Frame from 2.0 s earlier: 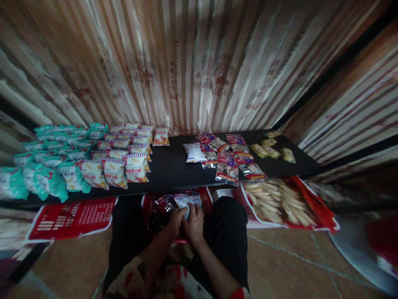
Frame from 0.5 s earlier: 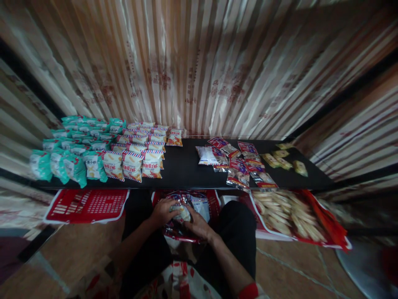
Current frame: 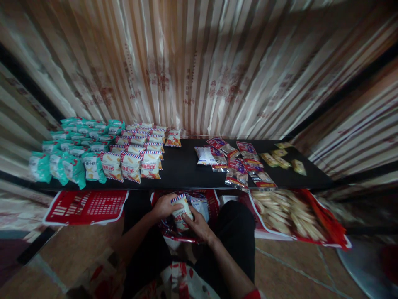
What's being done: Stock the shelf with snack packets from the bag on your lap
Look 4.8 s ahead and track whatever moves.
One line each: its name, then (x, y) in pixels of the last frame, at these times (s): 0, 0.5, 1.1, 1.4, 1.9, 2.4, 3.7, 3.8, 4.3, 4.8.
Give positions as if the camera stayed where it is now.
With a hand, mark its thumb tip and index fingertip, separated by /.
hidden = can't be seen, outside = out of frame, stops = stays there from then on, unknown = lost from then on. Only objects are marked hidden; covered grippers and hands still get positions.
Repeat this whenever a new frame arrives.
white snack packet with striped edges: (182, 211) (186, 208) (193, 198) (191, 193) (187, 182) (185, 166) (177, 140) stops
left hand: (182, 206)/(181, 202) (182, 198)/(178, 191) (190, 201)/(188, 196) (191, 202)/(187, 192) (185, 188)/(183, 180) (179, 172)/(177, 168) (175, 159)/(174, 150) stops
right hand: (183, 214)/(181, 206) (190, 208)/(186, 204) (197, 197)/(191, 195) (196, 192)/(190, 190) (193, 188)/(190, 181) (186, 170)/(186, 168) (179, 145)/(179, 144) (179, 145)/(178, 143) (178, 144)/(179, 142) (177, 140)/(177, 139)

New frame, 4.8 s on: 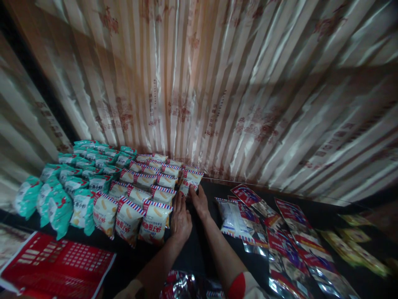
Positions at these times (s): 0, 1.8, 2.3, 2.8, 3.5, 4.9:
left hand: (185, 212)/(184, 195) outside outside unknown
right hand: (192, 186)/(192, 182) outside/(221, 295) unknown

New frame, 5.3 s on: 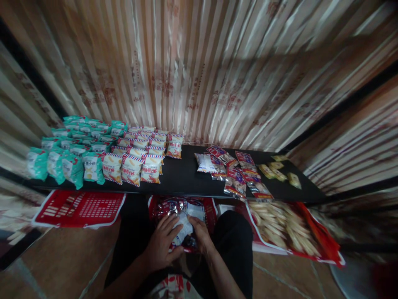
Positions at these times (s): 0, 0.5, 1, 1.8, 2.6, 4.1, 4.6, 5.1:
white snack packet with striped edges: (182, 228) (180, 229) (177, 226) (185, 220) (186, 206) (182, 162) (178, 153) (177, 151)
left hand: (181, 248)/(185, 226) (176, 238)/(181, 225) (178, 224)/(181, 217) (181, 213)/(179, 200) (183, 213)/(181, 202) (178, 181)/(177, 172) (176, 173)/(175, 164) (173, 171)/(173, 162)
right hand: (188, 215)/(187, 218) (184, 217)/(184, 223) (189, 215)/(177, 214) (192, 210)/(185, 210) (195, 196)/(187, 196) (183, 169)/(185, 167) (180, 160)/(181, 157) (178, 158)/(180, 155)

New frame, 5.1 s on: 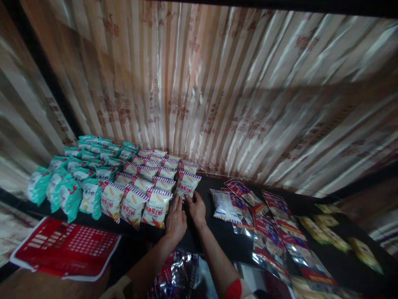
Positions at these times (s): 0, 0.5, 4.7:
white snack packet with striped edges: (204, 280) (204, 280) (197, 286)
left hand: (181, 212)/(181, 198) (180, 214)/(181, 198) outside
right hand: (188, 194)/(190, 190) (186, 194)/(189, 189) (209, 286)/(205, 293)

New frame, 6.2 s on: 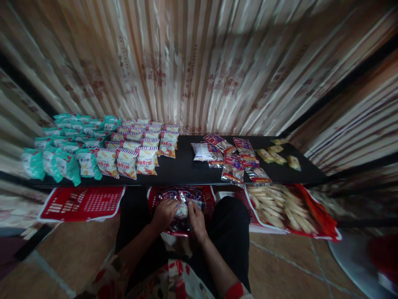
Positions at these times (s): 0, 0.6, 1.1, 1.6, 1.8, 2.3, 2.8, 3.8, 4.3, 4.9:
white snack packet with striped edges: (180, 209) (180, 209) (186, 202) (185, 196) (182, 193) (181, 185) (180, 175) (175, 157) (171, 153) (169, 151)
left hand: (177, 207)/(181, 204) (179, 201)/(179, 198) (181, 198)/(179, 194) (183, 201)/(181, 194) (179, 195)/(178, 190) (175, 187)/(176, 184) (172, 179)/(173, 175) (171, 179)/(172, 167) (168, 174)/(169, 163) (167, 174)/(168, 163)

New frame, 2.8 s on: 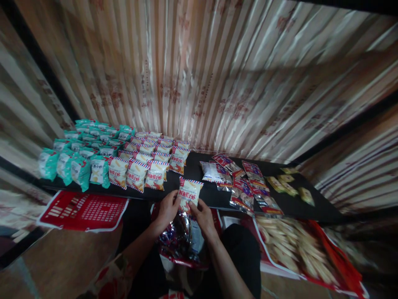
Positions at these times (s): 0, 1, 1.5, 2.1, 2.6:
white snack packet with striped edges: (188, 194) (185, 174) (180, 169) stops
left hand: (180, 197)/(181, 193) (179, 197)/(180, 184) (176, 192)/(177, 180) stops
right hand: (190, 202)/(189, 200) (185, 181)/(186, 178) (181, 175)/(182, 172) stops

